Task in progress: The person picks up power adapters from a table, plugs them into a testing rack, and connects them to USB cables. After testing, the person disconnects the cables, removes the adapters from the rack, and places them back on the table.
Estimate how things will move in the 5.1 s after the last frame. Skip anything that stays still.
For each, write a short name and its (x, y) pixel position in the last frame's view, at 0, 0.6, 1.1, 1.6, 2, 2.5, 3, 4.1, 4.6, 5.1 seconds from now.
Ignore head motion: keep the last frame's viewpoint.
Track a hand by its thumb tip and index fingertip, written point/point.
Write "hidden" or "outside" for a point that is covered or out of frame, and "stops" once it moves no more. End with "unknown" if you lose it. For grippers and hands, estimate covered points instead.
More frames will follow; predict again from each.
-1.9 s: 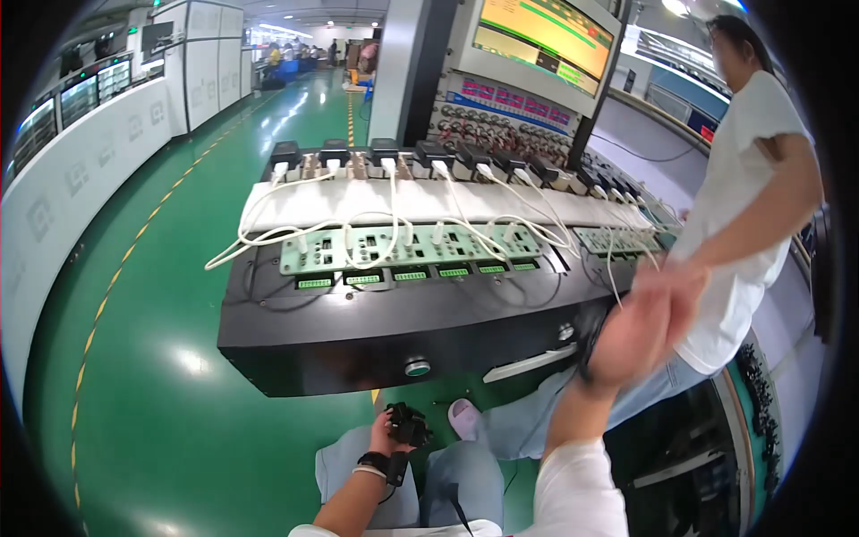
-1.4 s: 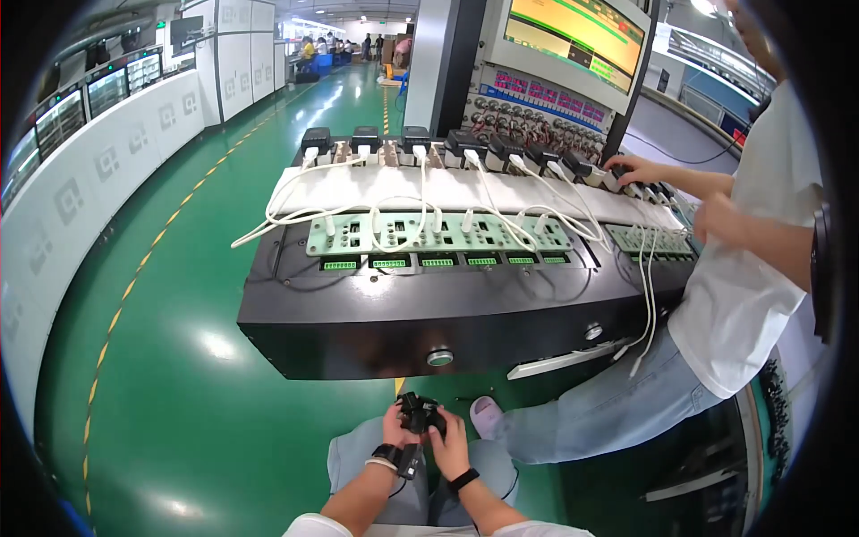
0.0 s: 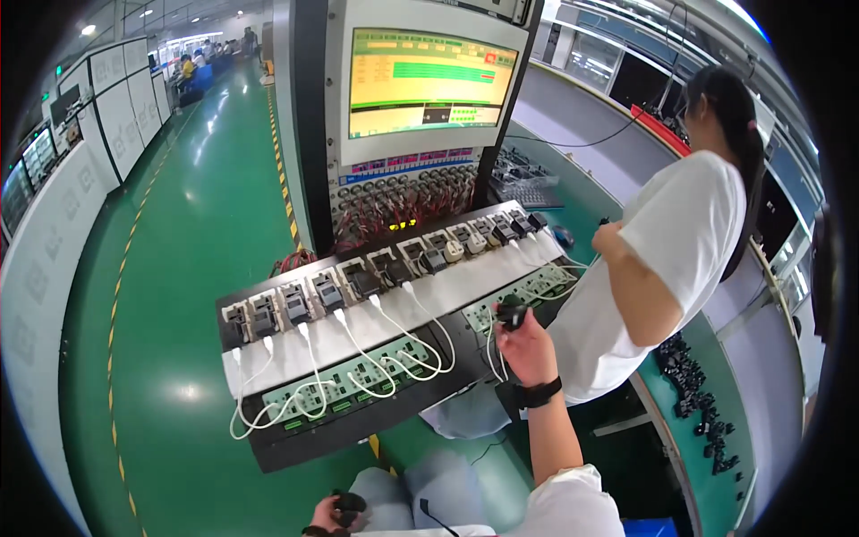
black power adapter: (510, 314) (483, 304) (476, 269) (462, 257) (456, 260) (455, 251) stops
black power adapter: hidden hidden hidden hidden hidden (375, 311) (484, 247) (478, 251) stops
black power adapter: hidden hidden hidden hidden hidden hidden hidden (480, 249) (497, 246) (500, 234)
black power adapter: hidden hidden hidden hidden hidden hidden hidden (361, 333) (349, 341) (389, 305)
bunch of black power adapters: (348, 509) (305, 469) (337, 422) (343, 355) (339, 336) (362, 332) (348, 344) hidden hidden hidden
left hand: (333, 494)/(342, 502) (280, 458)/(299, 448) (314, 407)/(333, 397) (315, 343)/(336, 334) (309, 324)/(332, 314) (349, 315)/(365, 309) (335, 326)/(352, 324) (380, 331)/(377, 314) (337, 321)/(355, 320) (379, 309)/(388, 291)
right hand: (530, 311)/(512, 304) (485, 288)/(484, 290) (465, 271)/(480, 263) (454, 261)/(460, 240) (451, 265)/(458, 238) (382, 324)/(375, 301) (486, 257)/(490, 236) (484, 250)/(482, 245) (496, 248)/(505, 234) (401, 292)/(383, 295)

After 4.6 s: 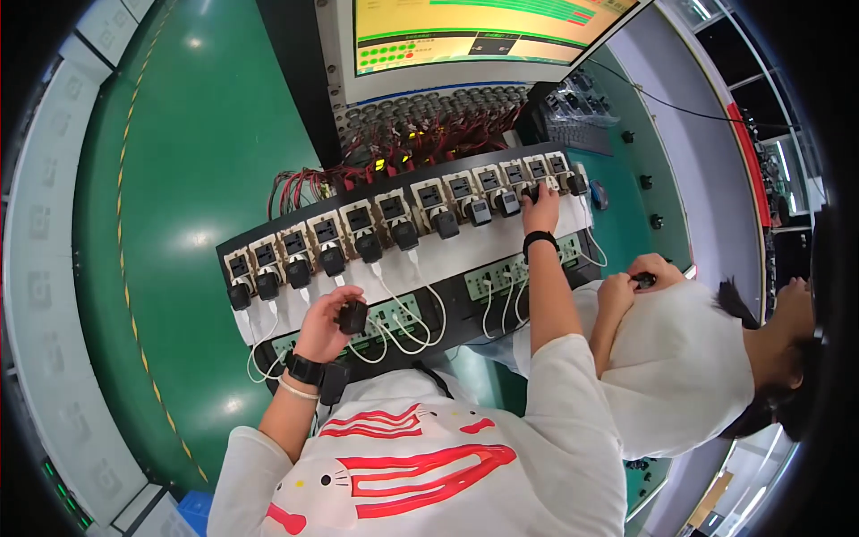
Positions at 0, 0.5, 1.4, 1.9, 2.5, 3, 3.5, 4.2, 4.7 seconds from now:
black power adapter: (352, 317) (393, 297) (560, 189) (559, 187) (570, 190) (555, 188) (564, 191) stops
white USB cable: (486, 311) (486, 311) (486, 311) (486, 311) (486, 311) (486, 311) (489, 291) (492, 259) (447, 248)
left hand: (342, 296)/(360, 292) (383, 296)/(394, 277) (366, 306)/(365, 289) (356, 319)/(356, 302) (327, 328)/(328, 315) (443, 362)/(448, 349) (368, 336)/(369, 322) (450, 219)/(447, 208) (446, 218)/(444, 207)
right hand: (529, 197)/(544, 184) (406, 293)/(389, 275) (548, 192)/(562, 176) (552, 192)/(564, 175) (563, 192)/(574, 178) (556, 205)/(560, 178) (484, 300)/(494, 285) (489, 253)/(484, 260) (449, 243)/(443, 249)

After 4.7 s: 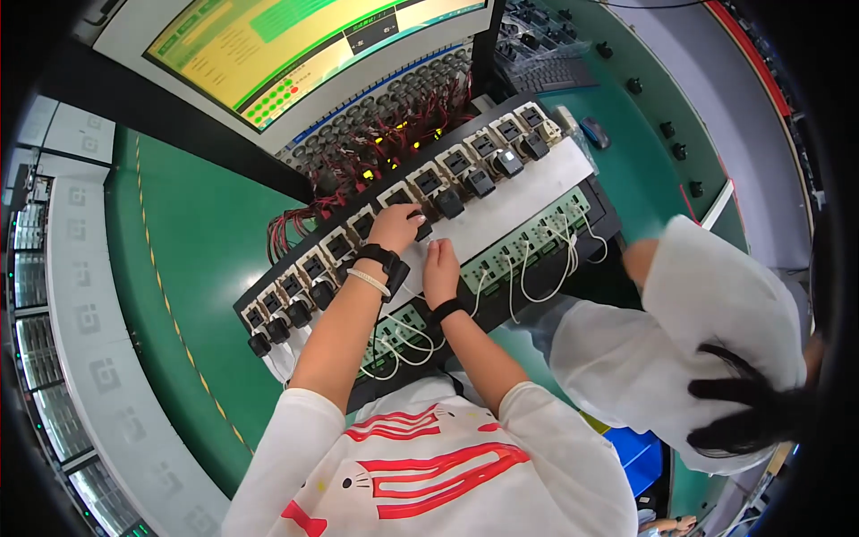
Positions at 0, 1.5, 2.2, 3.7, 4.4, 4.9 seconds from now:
white USB cable: (434, 247) (457, 231) (436, 286) (443, 307) stops
white USB cable: (511, 293) (511, 293) (511, 293) (514, 301) (460, 264) (462, 265)
left hand: (421, 218)/(417, 207) (448, 202)/(439, 182) (447, 202)/(443, 185) (478, 183)/(467, 163) stops
right hand: (432, 242)/(431, 249) (471, 223)/(465, 239) (467, 219)/(464, 228) (508, 345)/(499, 326) (497, 204)/(488, 216) (492, 206)/(487, 218)

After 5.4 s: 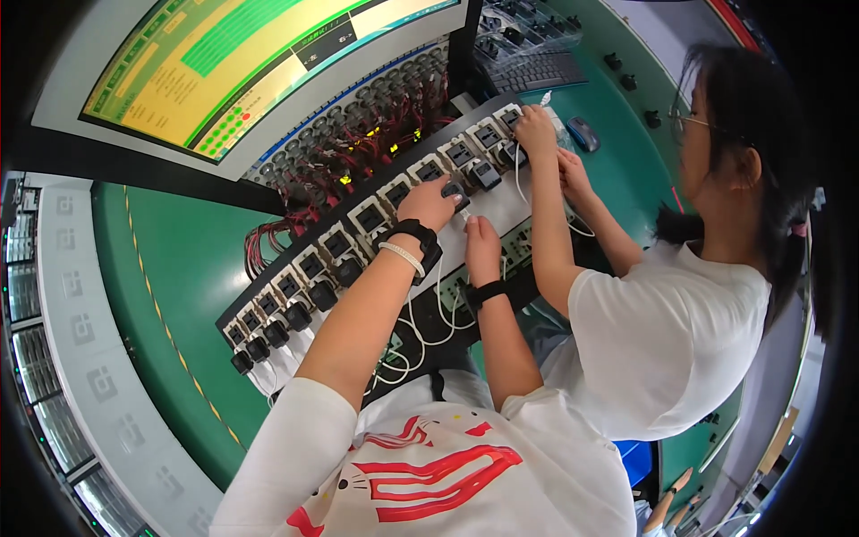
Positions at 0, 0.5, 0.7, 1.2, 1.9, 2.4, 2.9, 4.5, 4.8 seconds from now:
black power adapter: (298, 315) (298, 315) (298, 315) (298, 315) (298, 315) (298, 315) (298, 315) (333, 392) (314, 378)
black power adapter: (322, 295) (322, 295) (322, 295) (322, 295) (314, 341) (354, 402) (364, 419) (331, 326) (331, 326)
white USB cable: hidden hidden hidden (372, 349) (376, 379) (366, 369) (376, 378) hidden hidden
white USB cable: hidden hidden hidden (336, 356) (336, 356) (336, 356) (336, 356) (354, 401) (382, 368)
left hand: (456, 198)/(446, 175) (457, 194)/(448, 174) (441, 205)/(426, 176) (322, 372)/(314, 356) (319, 385)/(290, 348) (364, 412)/(356, 384) (363, 422)/(361, 407) (335, 395)/(329, 383) (249, 366)/(243, 357)
right hand: (472, 216)/(467, 229) (466, 204)/(465, 220) (465, 210)/(470, 210) (350, 275)/(362, 245) (325, 355)/(310, 319) (358, 399)/(362, 382) (372, 415)/(380, 409) (339, 392)/(344, 386) (385, 388)/(389, 392)

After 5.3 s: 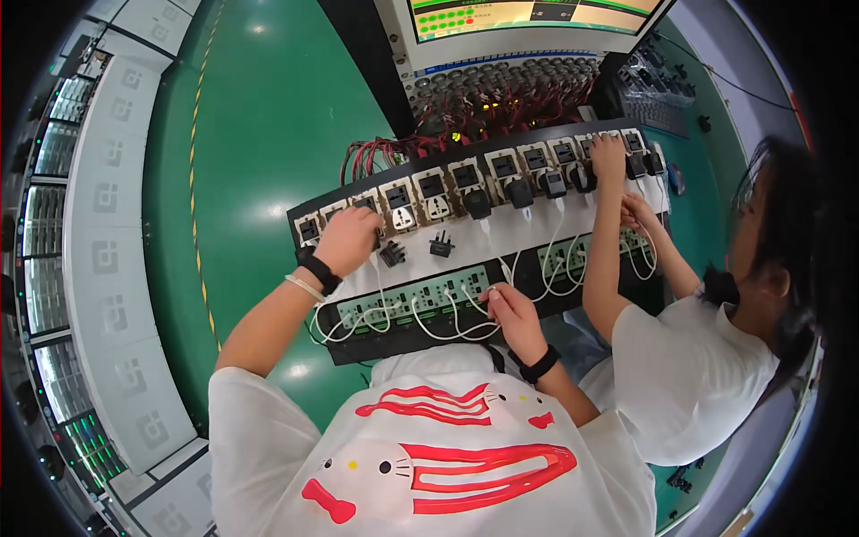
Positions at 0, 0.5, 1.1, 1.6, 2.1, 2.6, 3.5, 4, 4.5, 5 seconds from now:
black power adapter: (305, 255) (305, 255) (305, 255) (305, 255) (305, 255) (319, 273) (360, 316) (389, 344) (371, 358) (345, 389)
black power adapter: (336, 249) (336, 249) (336, 249) (338, 248) (390, 312) (384, 300) (373, 274) stops
black power adapter: (372, 238) (378, 297) (402, 263) (420, 235) stops
white USB cable: (383, 298) (380, 336) (456, 316) (447, 320) hidden hidden hidden hidden hidden hidden
white USB cable: (326, 302) (326, 302) (326, 302) (326, 302) (398, 339) (442, 313) hidden hidden hidden hidden
white USB cable: (311, 328) (311, 328) (311, 328) (311, 328) (310, 328) (308, 329) (375, 345) (406, 315) (395, 319) (372, 337)
left hand: (372, 238)/(381, 229) (373, 309)/(380, 286) (328, 242)/(330, 224) (327, 243)/(349, 231) (374, 314)/(380, 298) (320, 281)/(324, 263) (375, 289)/(352, 277) (387, 344)/(384, 318) (371, 355)/(373, 334) (340, 399)/(358, 373)
right hand: (489, 296)/(481, 298) (406, 311)/(404, 298) (459, 302)/(455, 313) (454, 301)/(449, 299) (394, 311)/(393, 304) (438, 309)/(437, 315) (382, 317)/(380, 305) (390, 338)/(389, 335) (380, 349)/(375, 347) (360, 389)/(347, 385)

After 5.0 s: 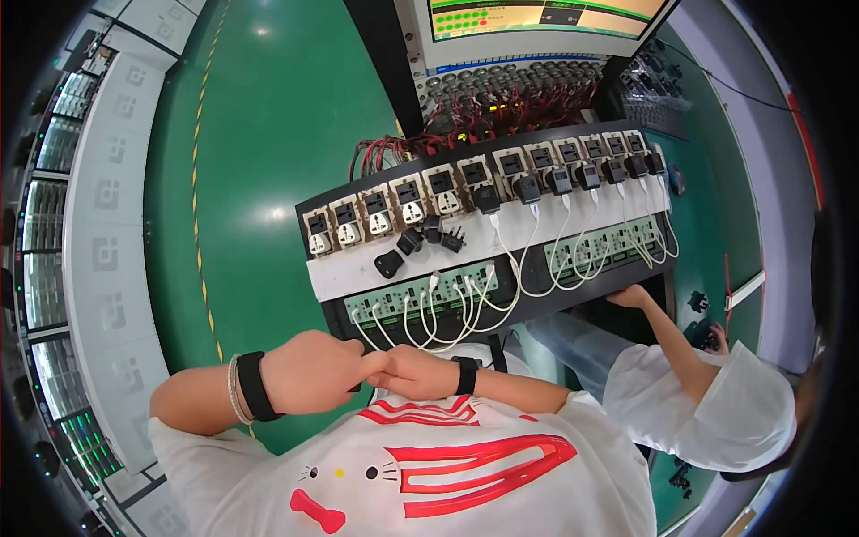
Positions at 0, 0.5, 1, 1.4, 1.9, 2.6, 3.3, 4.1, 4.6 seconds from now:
black power adapter: (357, 381) (354, 376) (341, 245) (351, 247) (363, 250) stops
black power adapter: (432, 228) (432, 228) (432, 228) (432, 228) (432, 228) (432, 228) (432, 228) (429, 228) (453, 260)
black power adapter: (409, 242) (409, 242) (409, 242) (409, 242) (409, 242) (409, 242) (409, 242) (415, 242) (435, 262)
black power adapter: (486, 199) (486, 199) (486, 199) (485, 197) (409, 320) (380, 375) (330, 271) (356, 229) (354, 207)
white USB cable: (383, 330) (384, 333) (394, 323) hidden hidden (386, 298) stops
white USB cable: (514, 266) (514, 266) (514, 266) (514, 266) (416, 288) (377, 331) hidden hidden hidden
left hand: (352, 391)/(371, 364) (343, 388)/(361, 368) (344, 262)/(344, 235) (402, 257)/(399, 230) (418, 340)/(415, 310) (379, 385)/(373, 367) (326, 277)/(326, 259) (346, 255)/(347, 229) (361, 219)/(355, 193)
right hand: (371, 381)/(357, 378) (366, 379)/(356, 375) (428, 295)/(429, 281) (478, 210)/(499, 186) (421, 327)/(426, 325) (393, 377)/(401, 377) (439, 263)/(450, 228) (417, 255)/(423, 231) (438, 278)/(456, 250)

